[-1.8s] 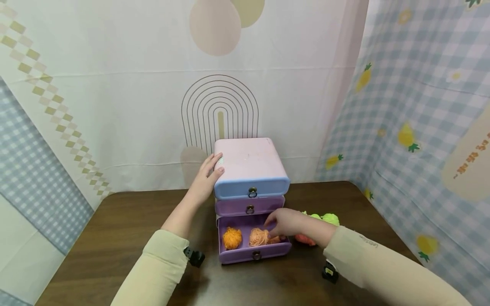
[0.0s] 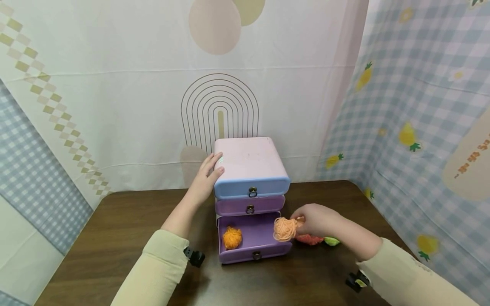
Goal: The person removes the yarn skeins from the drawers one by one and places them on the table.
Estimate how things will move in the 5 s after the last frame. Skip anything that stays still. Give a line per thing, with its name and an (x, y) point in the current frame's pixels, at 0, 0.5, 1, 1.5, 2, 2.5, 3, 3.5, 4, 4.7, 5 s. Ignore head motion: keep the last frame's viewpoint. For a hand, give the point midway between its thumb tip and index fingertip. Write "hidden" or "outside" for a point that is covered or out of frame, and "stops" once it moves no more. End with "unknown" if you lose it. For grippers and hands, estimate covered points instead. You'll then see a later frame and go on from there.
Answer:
peach yarn skein: (288, 229) (311, 246) (313, 257) stops
right hand: (296, 228) (318, 246) (321, 257) (322, 253) (318, 243) (294, 230) (258, 230) (242, 234) (235, 236) (232, 239) (232, 241)

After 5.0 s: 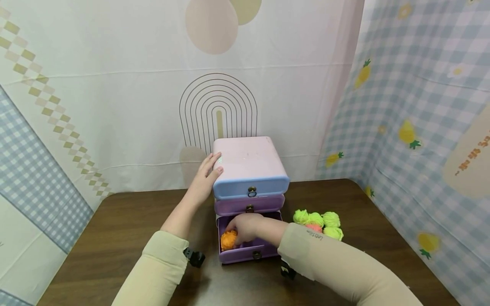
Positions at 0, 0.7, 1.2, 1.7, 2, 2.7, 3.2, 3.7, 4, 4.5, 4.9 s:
orange yarn skein: (229, 241) (229, 241) (232, 235) (243, 228) (259, 225) (323, 233) (347, 246) (347, 254) stops
right hand: (231, 241) (233, 242) (235, 234) (247, 228) (262, 225) (324, 234) (347, 246) (346, 255) (343, 254) (347, 252) (341, 246)

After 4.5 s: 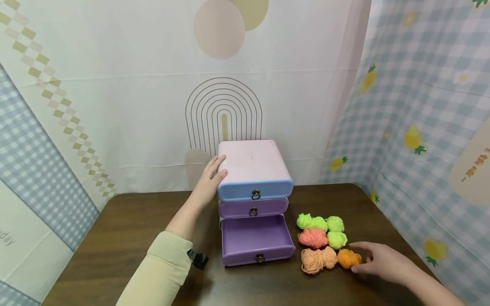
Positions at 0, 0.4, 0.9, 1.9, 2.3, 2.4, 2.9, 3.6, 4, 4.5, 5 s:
right hand: (351, 257) (345, 251) (304, 255) (284, 263) (266, 267) (264, 268) (260, 266) (256, 262) (255, 260) (257, 253) unknown

